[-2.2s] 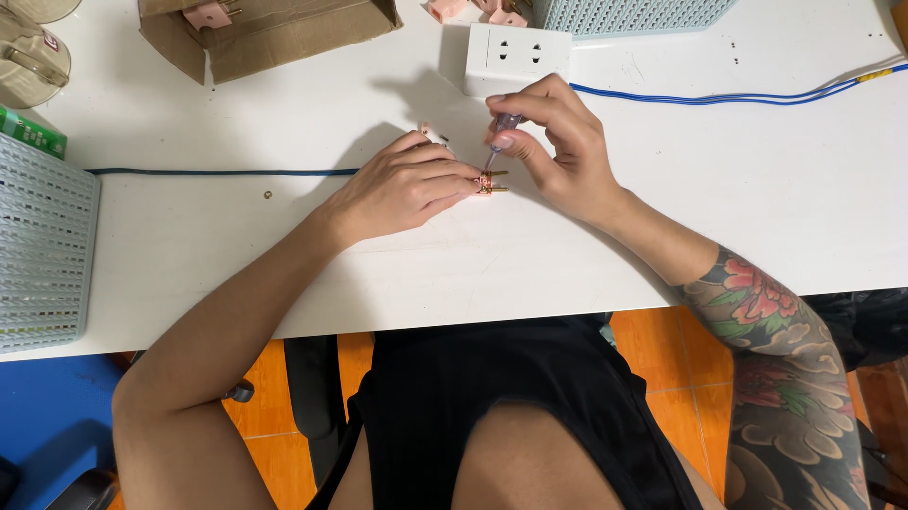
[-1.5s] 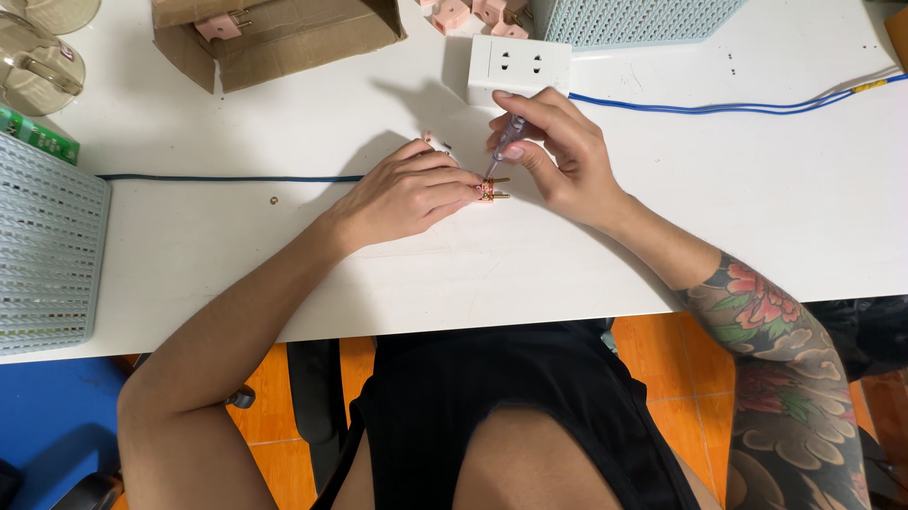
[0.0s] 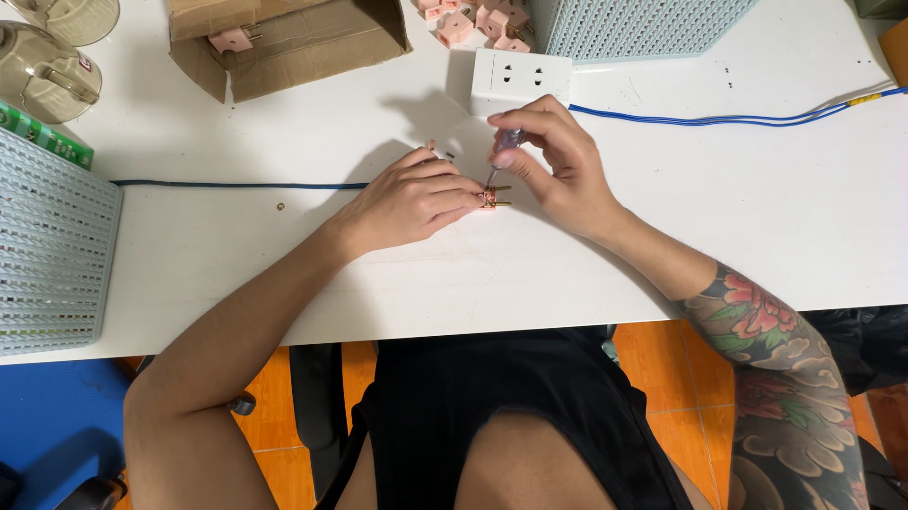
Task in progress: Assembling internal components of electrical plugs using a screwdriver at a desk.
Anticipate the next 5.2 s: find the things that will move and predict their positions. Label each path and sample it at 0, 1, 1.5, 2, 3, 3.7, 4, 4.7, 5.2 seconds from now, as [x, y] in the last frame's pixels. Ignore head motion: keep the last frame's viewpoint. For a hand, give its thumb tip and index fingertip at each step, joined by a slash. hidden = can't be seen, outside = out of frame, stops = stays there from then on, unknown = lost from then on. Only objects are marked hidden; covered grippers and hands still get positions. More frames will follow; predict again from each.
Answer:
clear-handled tester screwdriver: [502, 150] [513, 151] [506, 162] [505, 166] [507, 163] [508, 166] [509, 165] [520, 151] [529, 170]
left hand: [477, 206]/[476, 208] [476, 201]/[482, 204] [476, 201]/[482, 204] [475, 201]/[483, 205] [476, 204]/[480, 207] [475, 204]/[481, 208] [475, 202]/[480, 208] [475, 204]/[481, 206] [466, 198]/[473, 179]
right hand: [502, 155]/[494, 115] [510, 154]/[507, 110] [500, 171]/[499, 131] [502, 171]/[492, 139] [507, 167]/[492, 137] [511, 167]/[495, 137] [514, 165]/[494, 140] [531, 151]/[522, 110] [495, 172]/[499, 161]

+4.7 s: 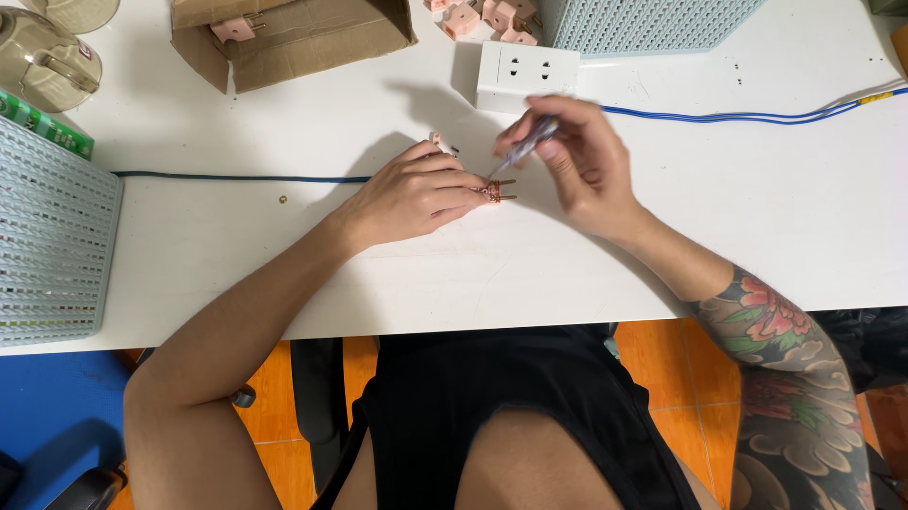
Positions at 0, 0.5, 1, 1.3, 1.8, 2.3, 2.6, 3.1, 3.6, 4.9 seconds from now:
clear-handled tester screwdriver: [526, 144] [534, 165] [529, 177] [526, 176] [525, 180] [528, 176] [523, 178] [525, 180] stops
dark blue cable with stripped ends: [272, 178] [258, 176] [245, 180] [244, 180] [246, 180] [248, 178] stops
left hand: [479, 199]/[485, 201] [470, 193]/[477, 173] [470, 192]/[470, 179] stops
right hand: [538, 145]/[530, 103] [500, 167]/[504, 155] [494, 185]/[498, 175] [491, 187]/[502, 173] [491, 188]/[497, 175] [492, 184]/[499, 171] [489, 189]/[498, 172] [493, 190]/[500, 177] [495, 190]/[501, 179] [494, 197]/[496, 189]

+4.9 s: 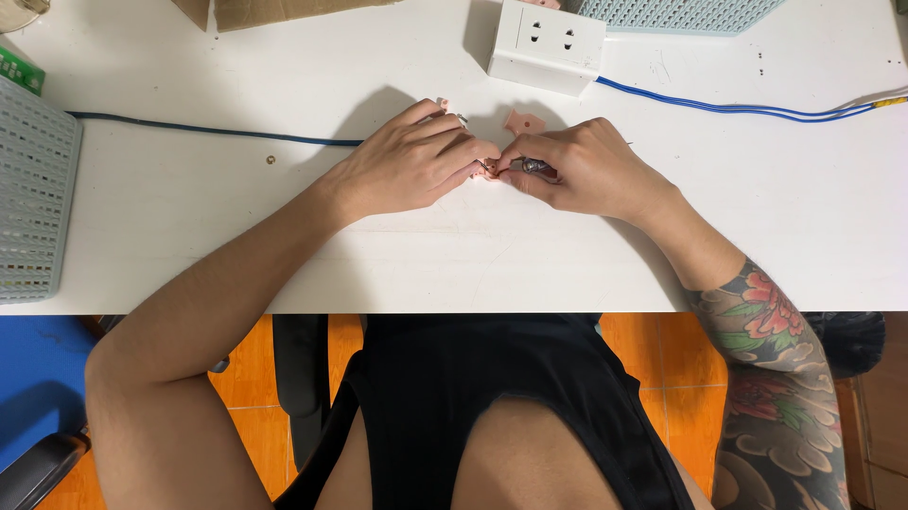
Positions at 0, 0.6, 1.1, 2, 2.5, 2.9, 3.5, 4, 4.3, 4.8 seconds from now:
clear-handled tester screwdriver: [538, 166] [534, 152] [540, 156] [545, 154] [550, 150] [552, 150] [573, 79] [580, 85] [562, 105] [555, 111]
dark blue cable with stripped ends: [248, 135] [248, 134] [246, 134] [233, 134] [238, 137] [241, 125] [278, 123] stops
small pink clamp piece: [443, 103] [443, 103] [443, 103] hidden hidden [441, 110] [510, 155] stops
left hand: [479, 161]/[482, 157] [479, 160]/[482, 155] [477, 159]/[481, 156] [452, 133]/[478, 155] [423, 100]/[445, 119] [439, 117]/[437, 108] [511, 165]/[501, 150] [507, 171]/[497, 156] [508, 173]/[494, 160] [510, 174]/[496, 163]
right hand: [507, 176]/[510, 167] [503, 161]/[511, 147] [507, 161]/[511, 149] [505, 178]/[510, 152] [510, 172]/[518, 147] [513, 176]/[520, 146] [558, 94]/[554, 36] [587, 87]/[585, 53] [573, 108]/[558, 74] [561, 116]/[552, 82]

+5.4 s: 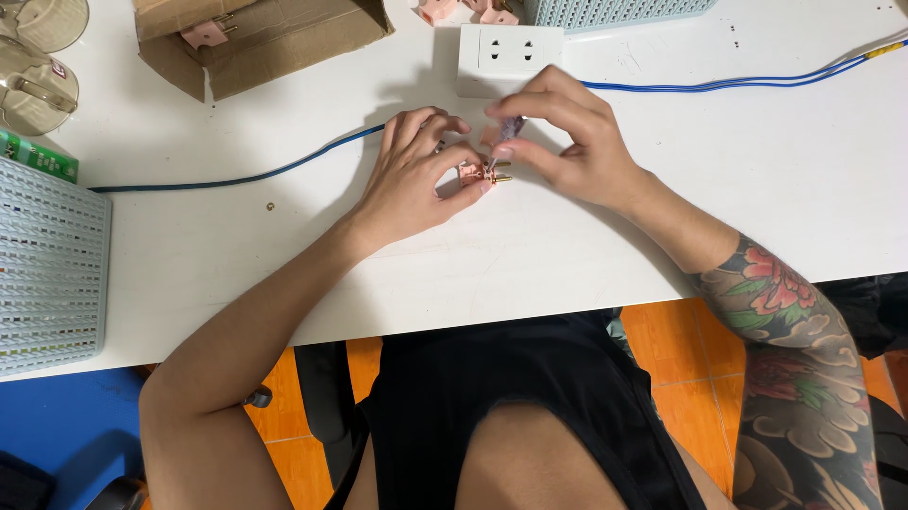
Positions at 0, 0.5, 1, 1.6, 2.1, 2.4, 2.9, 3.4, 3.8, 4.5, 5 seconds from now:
clear-handled tester screwdriver: [505, 136] [502, 130] [502, 133] [534, 132] [518, 168] [516, 169] [516, 166] [517, 163] [513, 170] [515, 159] [512, 161]
pink plug cover: [491, 137] hidden hidden [493, 134] [479, 167] [478, 168] [478, 168] [479, 166] [476, 171] [482, 164] [474, 166]
small brass nut: [438, 148] [438, 148] [438, 148] [438, 148] [438, 148] [438, 148] [439, 147] [445, 146] [468, 156] hidden hidden
left hand: [487, 183]/[470, 181] [488, 184]/[472, 178] [488, 185]/[472, 175] [458, 189]/[453, 158] [415, 137]/[417, 131] [420, 139]/[420, 135] [435, 143]/[424, 144] [444, 142]/[430, 144] [467, 154]/[456, 152] [475, 173]/[468, 168] [465, 169]/[459, 167]
right hand: [503, 140]/[494, 108] [499, 137]/[491, 106] [496, 133]/[494, 112] [497, 149]/[506, 125] [485, 183]/[484, 156] [486, 186]/[485, 163] [487, 183]/[486, 160] [487, 182]/[491, 159] [485, 186]/[489, 160] [486, 188]/[492, 154] [483, 190]/[485, 154]

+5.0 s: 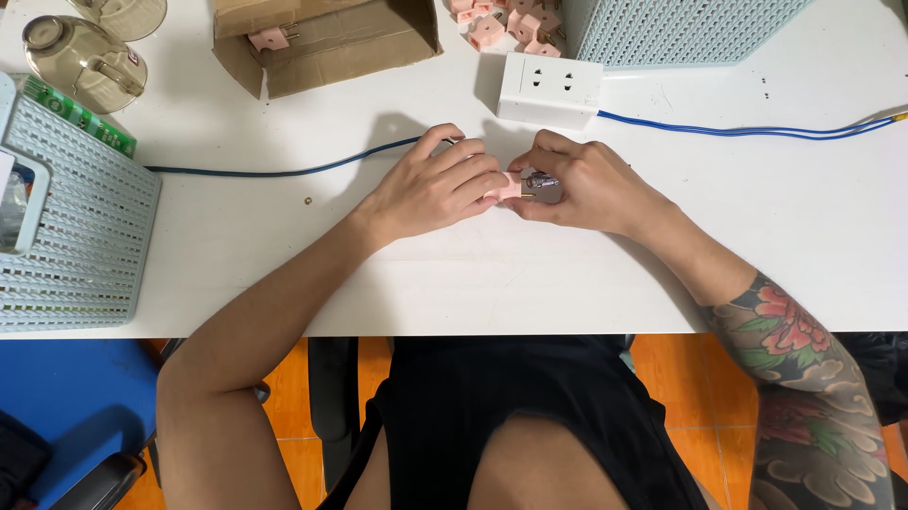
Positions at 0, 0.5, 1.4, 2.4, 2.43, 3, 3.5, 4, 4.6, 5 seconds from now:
clear-handled tester screwdriver: [543, 181] [539, 188] [537, 190] [539, 188] [540, 188] [539, 190] [541, 187] [539, 192] [543, 155] [517, 160]
pink plug body with brass pins: [506, 187] [501, 196] [501, 196] [506, 195] [506, 194] [508, 195] [511, 190] [505, 195] [454, 107] [446, 87]
pink plug cover: [506, 183] [501, 192] [501, 193] [506, 192] [507, 192] [509, 192] [511, 187] [505, 192] [453, 106] [444, 88]
left hand: [499, 184]/[493, 182] [497, 194]/[491, 185] [499, 197]/[489, 188] [499, 196]/[501, 191] [499, 196]/[502, 191] [502, 201]/[533, 200] [493, 194]/[526, 185] [497, 201]/[531, 205] [454, 123]/[457, 105] [435, 108]/[441, 77]
right hand: [513, 206]/[518, 173] [508, 214]/[516, 182] [508, 214]/[516, 185] [508, 210]/[515, 182] [508, 210]/[515, 182] [515, 210]/[521, 181] [508, 209]/[516, 181] [512, 212]/[518, 186] [508, 166]/[504, 135] [487, 159]/[472, 145]

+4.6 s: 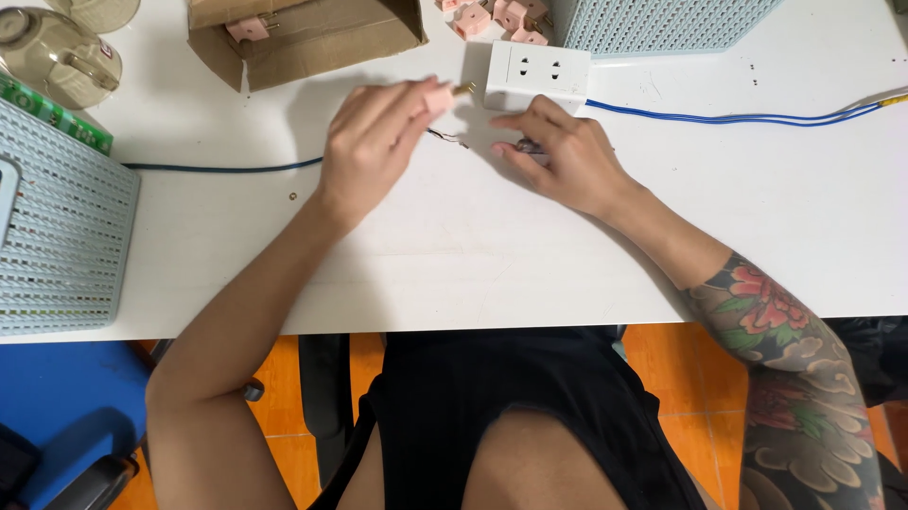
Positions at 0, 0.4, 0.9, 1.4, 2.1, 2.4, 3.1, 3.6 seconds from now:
clear-handled tester screwdriver: [532, 146] [506, 151] [506, 153] [493, 156] [515, 138] [512, 140] [513, 140] [522, 118]
pink plug body with brass pins: [440, 98] [431, 77] [438, 92] [449, 103] [474, 142] [474, 146] [468, 125] [472, 127]
pink plug cover: [438, 96] [429, 78] [438, 94] [449, 106] [474, 148] [474, 152] [467, 129] [472, 132]
small metal screw: [464, 144] [463, 149] [463, 155] [458, 162] hidden hidden hidden hidden
left hand: [440, 114]/[442, 96] [420, 98]/[426, 66] [430, 106]/[443, 86] [441, 118]/[448, 105] [472, 149]/[484, 140] [473, 148]/[487, 140] [473, 148]/[477, 130] [470, 145]/[480, 130]
right hand: [497, 157]/[492, 126] [476, 151]/[460, 137] [472, 156]/[469, 147] [465, 163]/[467, 154] [480, 137]/[479, 134] [479, 137]/[478, 135] [482, 137]/[485, 130] [491, 129]/[492, 111]

